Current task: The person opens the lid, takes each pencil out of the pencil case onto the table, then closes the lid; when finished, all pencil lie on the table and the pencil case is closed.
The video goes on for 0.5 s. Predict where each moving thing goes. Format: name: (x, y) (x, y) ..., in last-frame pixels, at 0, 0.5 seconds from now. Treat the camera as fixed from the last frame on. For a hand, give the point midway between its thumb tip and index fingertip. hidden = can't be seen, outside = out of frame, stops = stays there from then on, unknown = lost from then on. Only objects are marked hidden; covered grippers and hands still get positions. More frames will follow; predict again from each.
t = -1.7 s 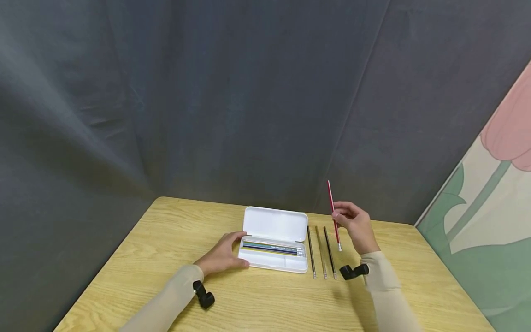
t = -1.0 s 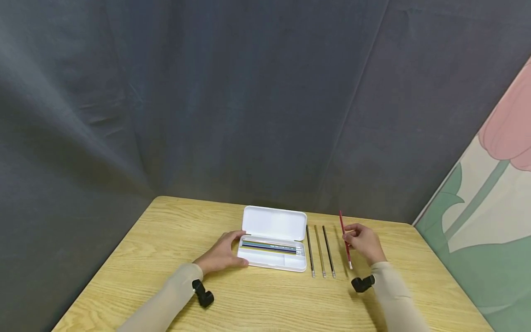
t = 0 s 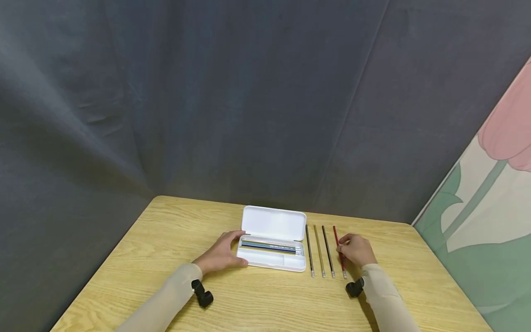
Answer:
right hand: (344, 246) (347, 224)

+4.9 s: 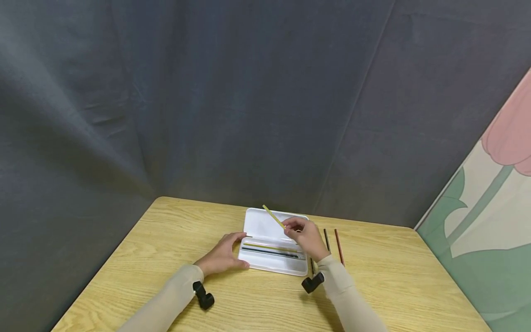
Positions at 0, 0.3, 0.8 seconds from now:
yellow pencil: (285, 228) (293, 221) (320, 216)
right hand: (289, 228) (298, 222) (324, 212)

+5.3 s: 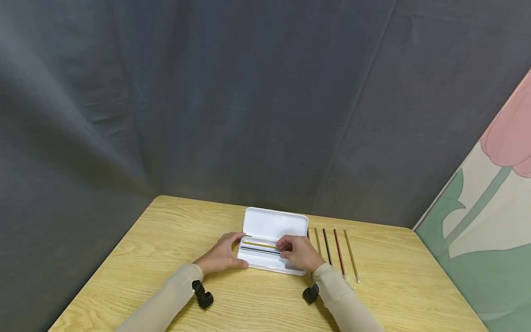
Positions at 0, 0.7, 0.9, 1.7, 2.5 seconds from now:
black pencil: (270, 253) (270, 252) (270, 253) (274, 243) (286, 229)
right hand: (284, 252) (284, 254) (284, 255) (285, 246) (294, 232)

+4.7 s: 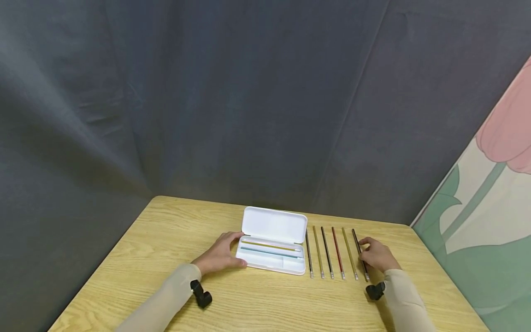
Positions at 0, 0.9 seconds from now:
right hand: (366, 250) (362, 230)

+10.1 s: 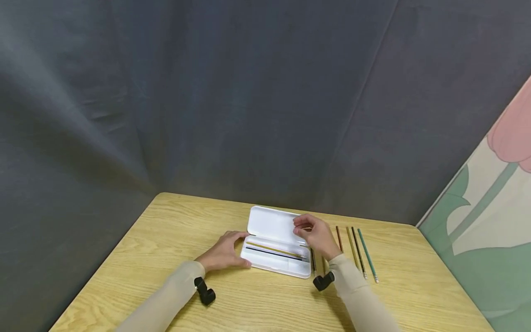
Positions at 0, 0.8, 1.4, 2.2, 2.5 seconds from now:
right hand: (300, 227) (281, 249) (281, 252) (279, 256) (278, 256)

